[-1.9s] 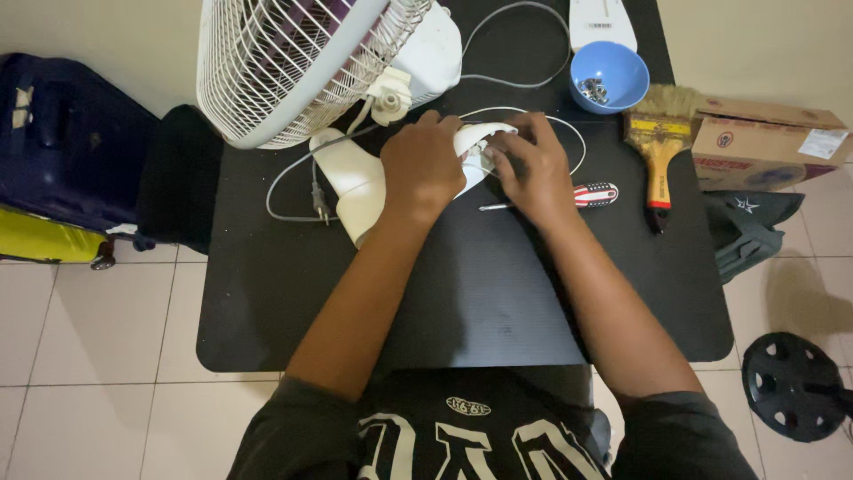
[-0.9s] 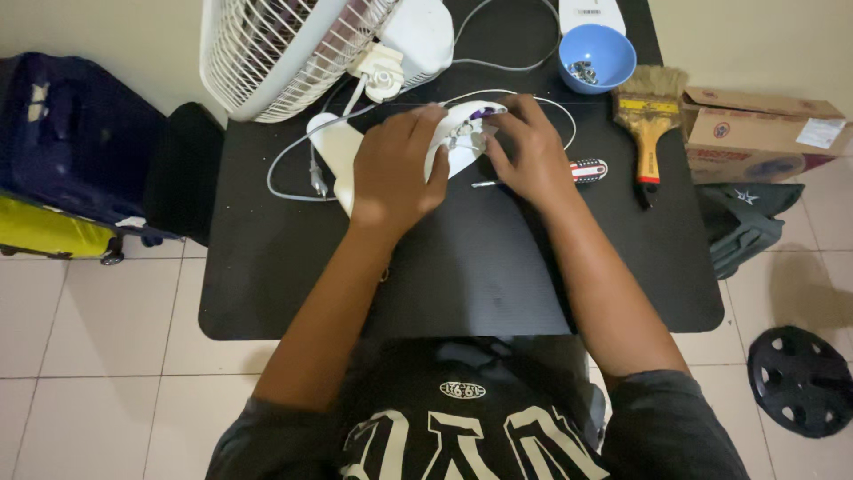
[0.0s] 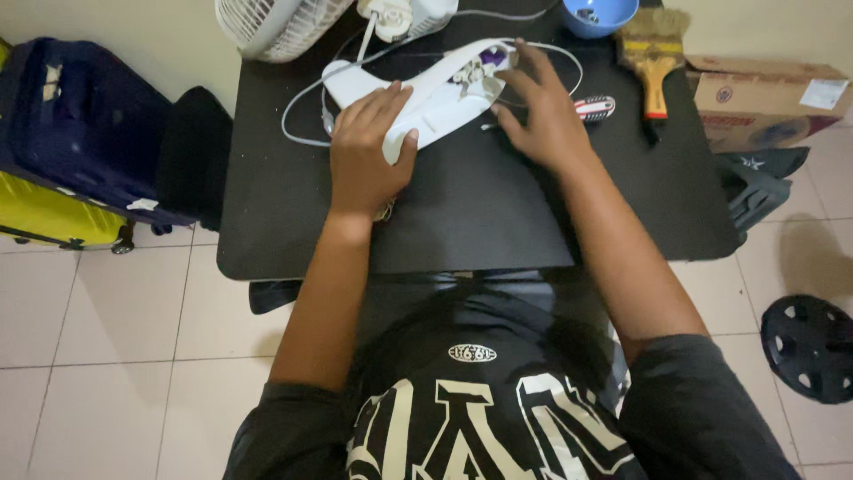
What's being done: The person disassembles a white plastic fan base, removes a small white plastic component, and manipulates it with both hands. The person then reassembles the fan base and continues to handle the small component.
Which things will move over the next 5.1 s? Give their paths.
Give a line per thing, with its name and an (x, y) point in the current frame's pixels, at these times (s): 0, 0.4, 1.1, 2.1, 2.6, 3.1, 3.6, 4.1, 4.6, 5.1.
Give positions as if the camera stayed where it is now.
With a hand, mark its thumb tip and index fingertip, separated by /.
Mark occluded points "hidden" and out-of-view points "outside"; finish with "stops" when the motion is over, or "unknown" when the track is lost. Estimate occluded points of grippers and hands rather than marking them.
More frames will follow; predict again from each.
white plastic fan base: (416, 104) (416, 105) (416, 100) (420, 99) (422, 91) (418, 76) (418, 85) (412, 97) stops
small white plastic switch with pull cord: (475, 76) (477, 70) (476, 69) (476, 64) (472, 50) (462, 40) (464, 45) (472, 61) stops
left hand: (412, 132)/(407, 89) (405, 128)/(409, 85) (407, 125)/(410, 84) (404, 119)/(406, 81) (395, 119)/(399, 76) (392, 112)/(398, 68) (388, 118)/(395, 73) (390, 124)/(396, 82) stops
right hand: (495, 112)/(498, 74) (496, 106)/(498, 82) (507, 96)/(512, 81) (501, 101)/(510, 85) (495, 89)/(505, 70) (483, 80)/(494, 66) (487, 83)/(498, 70) (494, 102)/(505, 87) stops

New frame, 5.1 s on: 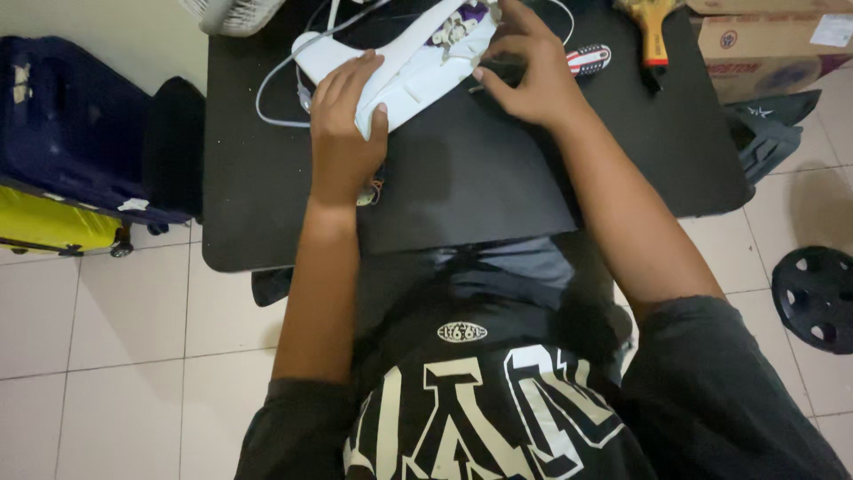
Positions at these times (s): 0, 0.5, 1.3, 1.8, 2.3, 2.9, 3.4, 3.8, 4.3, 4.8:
small white plastic switch with pull cord: (452, 33) (461, 45) (454, 55) (455, 53) (459, 52) stops
left hand: (380, 105)/(377, 61) (395, 112)/(384, 63) (434, 95)/(415, 18) (431, 99)/(413, 17) (433, 97)/(418, 17) (433, 91)/(419, 12) (427, 87)/(415, 12) (426, 88)/(416, 16) (428, 85)/(416, 13) (435, 90)/(422, 11)

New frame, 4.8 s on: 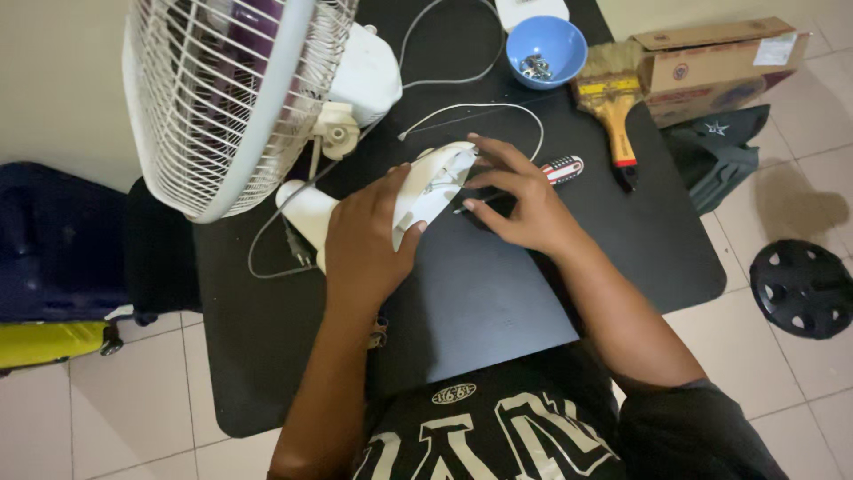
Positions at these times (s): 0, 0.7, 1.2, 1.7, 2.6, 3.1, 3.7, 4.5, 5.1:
white plastic fan base: (386, 207) (389, 209) (389, 207) (393, 206) (394, 239) (394, 254) (397, 249) (371, 260) (401, 256)
left hand: (423, 225)/(403, 163) (418, 226)/(402, 168) (420, 225)/(405, 168) (423, 219)/(408, 168) (454, 192)/(426, 164) (429, 203)/(403, 178) (450, 199)/(428, 171) (386, 213)/(369, 188) (445, 204)/(427, 172)
right hand: (468, 208)/(468, 188) (465, 221)/(466, 196) (468, 223)/(467, 197) (464, 220)/(467, 188) (436, 197)/(442, 147) (424, 212)/(432, 170) (389, 209)/(383, 183) (423, 187)/(420, 158) (424, 201)/(435, 164)

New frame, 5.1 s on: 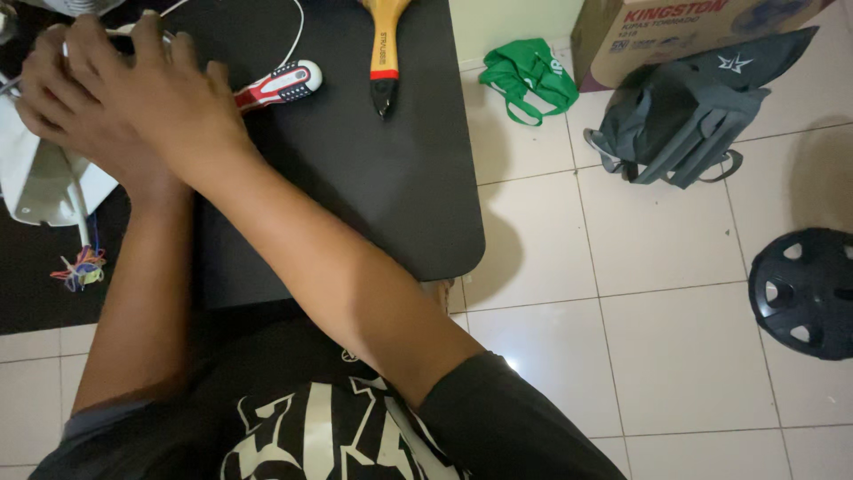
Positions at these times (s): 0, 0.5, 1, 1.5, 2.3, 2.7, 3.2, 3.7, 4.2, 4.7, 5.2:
white plastic fan base: (67, 140) (46, 131) (107, 103) (102, 110) (103, 122) (107, 123) (96, 121) (98, 122) (105, 111) (120, 122) (117, 127)
small white plastic switch with pull cord: hidden hidden (169, 48) (146, 65) (166, 79) (187, 84) (176, 81) (163, 77) (148, 74) (219, 5) (196, 11)
left hand: (167, 84)/(95, 35) (160, 80)/(80, 26) (148, 90)/(90, 23) (127, 81)/(124, 63) (130, 81)/(124, 72) (122, 80)/(129, 79) (114, 82)/(120, 79) (115, 80)/(119, 78) (131, 93)/(123, 69) (172, 111)/(131, 53) (169, 92)/(149, 47)
right hand: (118, 76)/(95, 21) (173, 87)/(129, 13) (221, 51)/outside (196, 72)/(178, 44) (185, 117)/outside (203, 106)/(178, 13) (187, 119)/(130, 71) (160, 104)/(117, 60) (174, 95)/(137, 50) (235, 27)/outside outside

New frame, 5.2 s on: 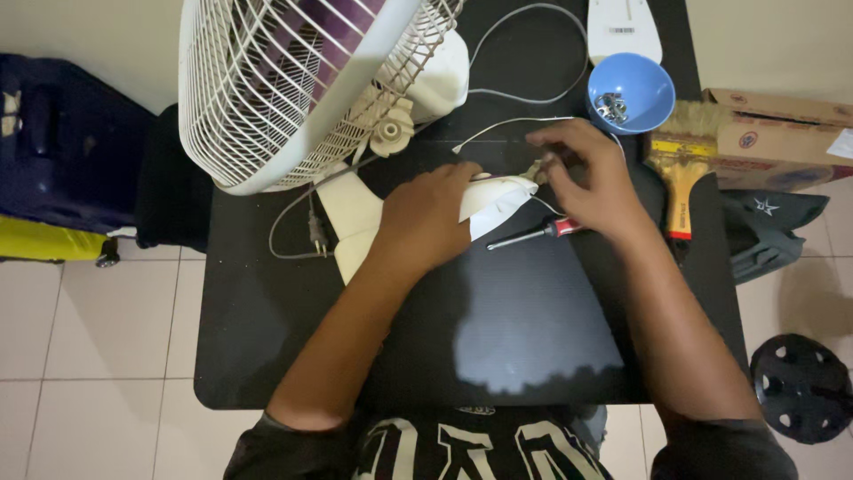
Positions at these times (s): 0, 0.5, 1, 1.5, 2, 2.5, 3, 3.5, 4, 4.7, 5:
left hand: (485, 212)/(476, 175) (471, 211)/(471, 168) (473, 210)/(464, 174) (469, 217)/(471, 173) (484, 219)/(473, 177) (406, 267)/(391, 211) (392, 268)/(357, 215) (390, 281)/(362, 222) (391, 275)/(362, 222) (388, 280)/(374, 223) (391, 275)/(382, 218)
right hand: (546, 159)/(531, 135) (494, 197)/(481, 159) (503, 199)/(485, 169) (523, 199)/(495, 174) (537, 190)/(513, 171) (524, 210)/(502, 162) (488, 223)/(482, 177) (492, 218)/(488, 173) (481, 217)/(479, 165) (486, 201)/(483, 167) (491, 186)/(484, 157)

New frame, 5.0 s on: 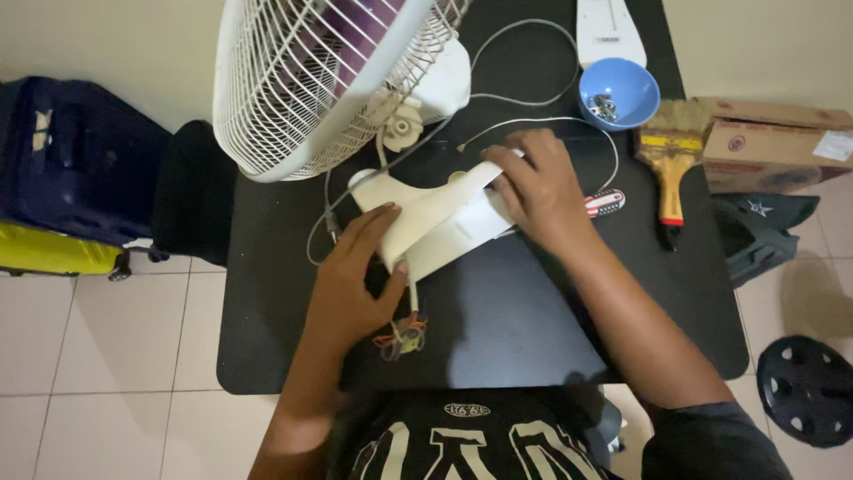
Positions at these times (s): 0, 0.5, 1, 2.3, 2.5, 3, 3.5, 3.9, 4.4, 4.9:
white plastic fan base: (429, 220) (449, 207) (451, 212) (444, 231) stops
small white plastic switch with pull cord: hidden hidden hidden (535, 160) (530, 163) (582, 132) (548, 160) (527, 179) (523, 182) (523, 189)
left hand: (403, 263)/(395, 209) (415, 261)/(396, 186) (427, 252)/(404, 187) (365, 259)/(407, 231) (389, 251)/(415, 229) (481, 221)/(503, 194) (531, 187)/(534, 135) (531, 190)/(526, 153) (517, 193)/(513, 163) (518, 198)/(511, 178)
right hand: (495, 181)/(488, 153) (509, 157)/(508, 140) (527, 162)/(524, 138) (549, 177)/(557, 134) (543, 188)/(545, 161) (574, 153)/(595, 139) (555, 177)/(565, 145) (537, 192)/(543, 156) (540, 194)/(539, 165) (533, 197)/(537, 172)

